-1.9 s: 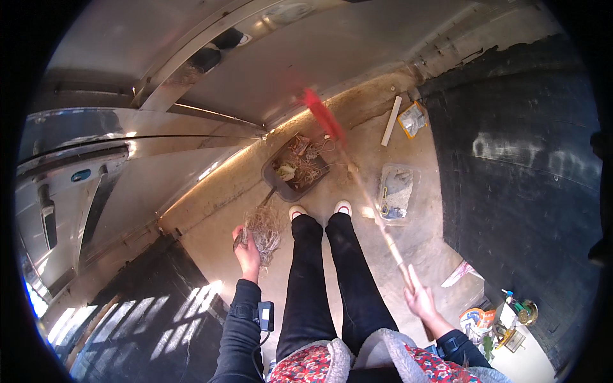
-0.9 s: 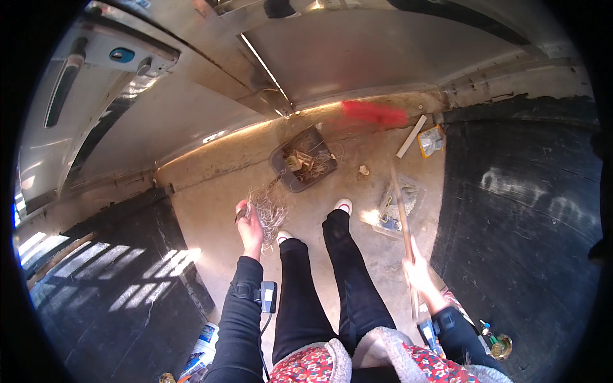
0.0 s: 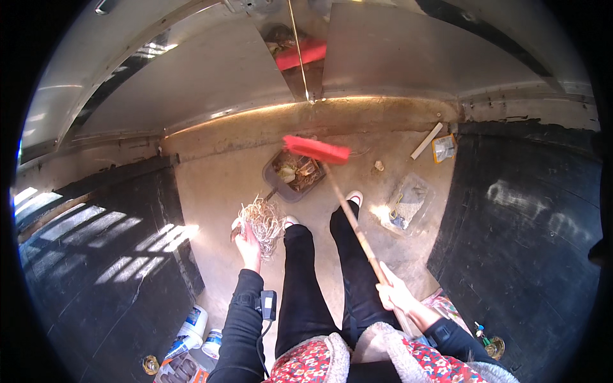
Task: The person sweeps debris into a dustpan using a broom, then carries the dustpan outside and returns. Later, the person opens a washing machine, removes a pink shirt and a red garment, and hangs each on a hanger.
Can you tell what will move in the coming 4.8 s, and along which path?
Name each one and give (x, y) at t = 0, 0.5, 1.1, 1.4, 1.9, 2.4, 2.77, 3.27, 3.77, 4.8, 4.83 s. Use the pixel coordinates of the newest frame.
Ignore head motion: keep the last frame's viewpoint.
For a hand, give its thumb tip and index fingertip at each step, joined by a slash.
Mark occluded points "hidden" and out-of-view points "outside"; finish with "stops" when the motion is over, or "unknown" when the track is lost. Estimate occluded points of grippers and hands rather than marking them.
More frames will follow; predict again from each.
red broom with wooden handle: (345, 206) (336, 204) (324, 211) (365, 200) (329, 212) (407, 198) (445, 218) (441, 202) (419, 174) (365, 212) (355, 216)
long-handled gray dustpan: (294, 173) (290, 177) (276, 185) (276, 182) (279, 181) (283, 181) stops
tangled bundle of straw-like strips: (262, 225) (262, 223) (246, 236) (248, 238) (246, 237) (242, 236) (239, 237) (240, 238) (236, 236) (241, 238) (241, 237)
flat white stick: (427, 141) (427, 141) (427, 141) (427, 141) (427, 141) (427, 141) (427, 141) (427, 141) (421, 121) (418, 112) (418, 112)
yellow and silver packet: (444, 147) (444, 147) (444, 147) (444, 147) (444, 147) (444, 147) (444, 147) (442, 149) (436, 137) (433, 132) (433, 132)
small beige scrap: (379, 166) (379, 166) (379, 166) (379, 166) (379, 166) (431, 133) (463, 127) stops
left hand: (244, 222)/(247, 218) (245, 222)/(244, 218) (230, 235)/(228, 231) (232, 236)/(227, 231) (229, 235)/(226, 231) (225, 235)/(222, 230) (222, 234)/(219, 229) (220, 234)/(220, 230) (217, 233)/(215, 230) (223, 236)/(223, 231) (224, 236)/(223, 231)
right hand: (379, 289)/(382, 265) (371, 287)/(374, 263) (367, 287)/(368, 261) (384, 288)/(393, 263) (372, 305)/(374, 282) (405, 281)/(417, 260) (419, 264)/(434, 253) (417, 225)/(426, 221) (408, 233)/(414, 219) (371, 273)/(379, 256) (370, 280)/(375, 262)

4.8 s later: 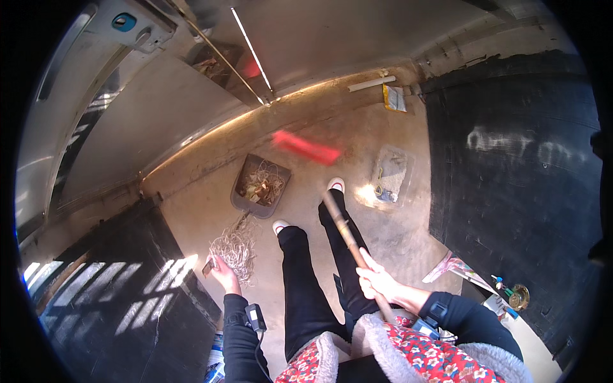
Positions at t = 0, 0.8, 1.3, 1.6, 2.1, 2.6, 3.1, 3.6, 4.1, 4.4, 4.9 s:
red broom with wooden handle: (330, 203) (302, 220) (458, 136) (458, 136) (458, 136) (458, 136) (458, 136) hidden hidden hidden hidden
long-handled gray dustpan: (260, 188) (257, 192) (247, 212) (194, 219) (144, 220) (120, 210) (101, 90) (125, 5) outside outside outside
tangled bundle of straw-like strips: (233, 254) (235, 255) (204, 271) (177, 290) (135, 291) (105, 246) (89, 128) (113, 31) outside outside hidden
metal door with lever handle and barred window: (134, 105) (134, 105) (134, 105) (134, 105) (78, 108) (66, 100) (60, 84) stops
left hand: (215, 257)/(214, 253) (215, 253)/(216, 249) (173, 268)/(176, 262) (148, 301)/(150, 293) (122, 298)/(125, 292) (90, 241)/(93, 239) (72, 118)/(77, 121) (106, 19)/(106, 18) outside outside unknown
right hand: (363, 262)/(365, 244) (368, 287)/(366, 264) (500, 181)/(491, 174) (334, 83)/(323, 60) (142, 55)/(149, 51) (122, 138)/(130, 133) (95, 133)/(99, 115) (108, 43)/(116, 28) outside outside unknown

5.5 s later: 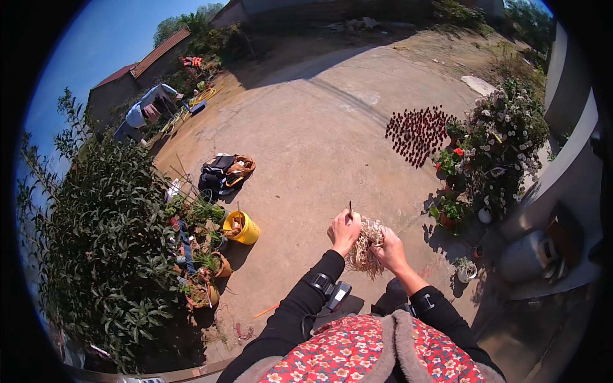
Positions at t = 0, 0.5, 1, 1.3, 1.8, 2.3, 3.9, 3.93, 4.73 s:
long-handled gray dustpan: (356, 243) (398, 215) (410, 169) (402, 148) (395, 138) (391, 141) (427, 120) (425, 120) (330, 110)
tangled bundle of straw-like strips: (366, 246) (395, 191) (406, 150) (411, 138) (447, 135) (491, 157) (511, 100) (518, 103) hidden
left hand: (355, 210)/(351, 216) (381, 162)/(372, 173) (388, 127)/(388, 137) (388, 113)/(388, 124) (378, 109)/(373, 113) (353, 103)/(347, 110) (393, 97)/(393, 108) (390, 96)/(390, 108) (270, 105)/(278, 112)
right hand: (374, 244)/(376, 230) (403, 187)/(401, 176) (414, 146)/(413, 138) (425, 138)/(426, 134) (458, 136)/(458, 134) (498, 156)/(498, 156) (497, 99)/(497, 101) (508, 97)/(508, 98) (432, 143)/(432, 144)

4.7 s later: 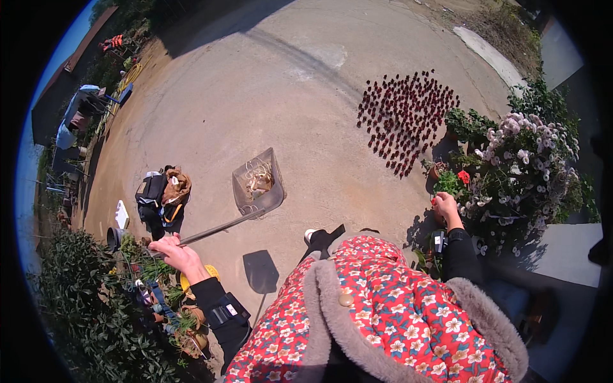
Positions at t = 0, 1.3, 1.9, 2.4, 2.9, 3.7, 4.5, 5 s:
long-handled gray dustpan: (259, 185) (143, 210) (119, 186) (108, 196) (96, 221) (104, 236) (114, 238) (114, 238)
left hand: (148, 242)/(166, 249) (91, 231)/(96, 227) (84, 202)/(88, 203) (81, 212)/(84, 210) (83, 229)/(84, 230) (100, 229)/(102, 229) (109, 223)/(116, 219) (127, 124)/(130, 121)
right hand: (436, 197)/(435, 194) (187, 78)/(190, 76) (161, 73)/(164, 73) (105, 149)/(106, 150) (97, 176)/(98, 177) (93, 201)/(95, 203) (95, 202)/(97, 203) (103, 209)/(106, 212)

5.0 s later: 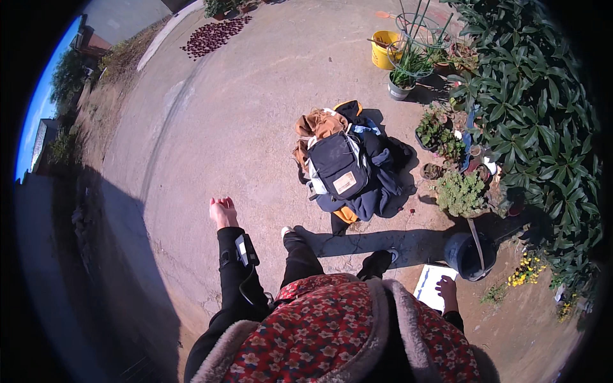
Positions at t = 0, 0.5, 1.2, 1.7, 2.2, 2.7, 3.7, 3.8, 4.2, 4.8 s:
left hand: (215, 201)/(210, 198) (165, 242)/(163, 241) (153, 148)/(152, 147) (172, 70)/(173, 69) outside outside outside outside outside outside
right hand: (440, 280)/(441, 276) (387, 195)/(387, 190) (332, 82)/(330, 85) (330, 32)/(327, 34) (366, 51)/(363, 51) outside outside outside outside outside

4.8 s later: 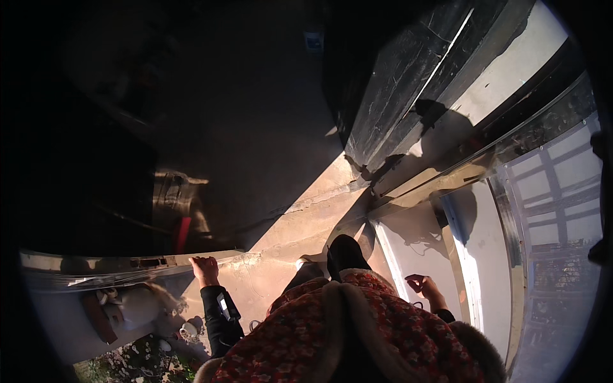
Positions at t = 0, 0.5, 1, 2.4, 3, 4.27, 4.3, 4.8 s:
metal door with lever handle and barred window: (493, 230) (493, 230) (493, 230) outside outside hidden hidden hidden
left hand: (188, 256)/(196, 258) (183, 264)/(186, 263) (277, 333)/(277, 328) (260, 376)/(271, 379) (246, 337)/(243, 346) (102, 192)/(104, 192) (100, 181)/(103, 181) (128, 50)/(132, 50)
right hand: (411, 281)/(409, 282) (354, 29)/(360, 29) (232, 165)/(241, 186) (237, 81)/(232, 85) (237, 86)/(236, 90) (303, 42)/(301, 45) (302, 38)/(300, 41) (340, 1)/(339, 4)

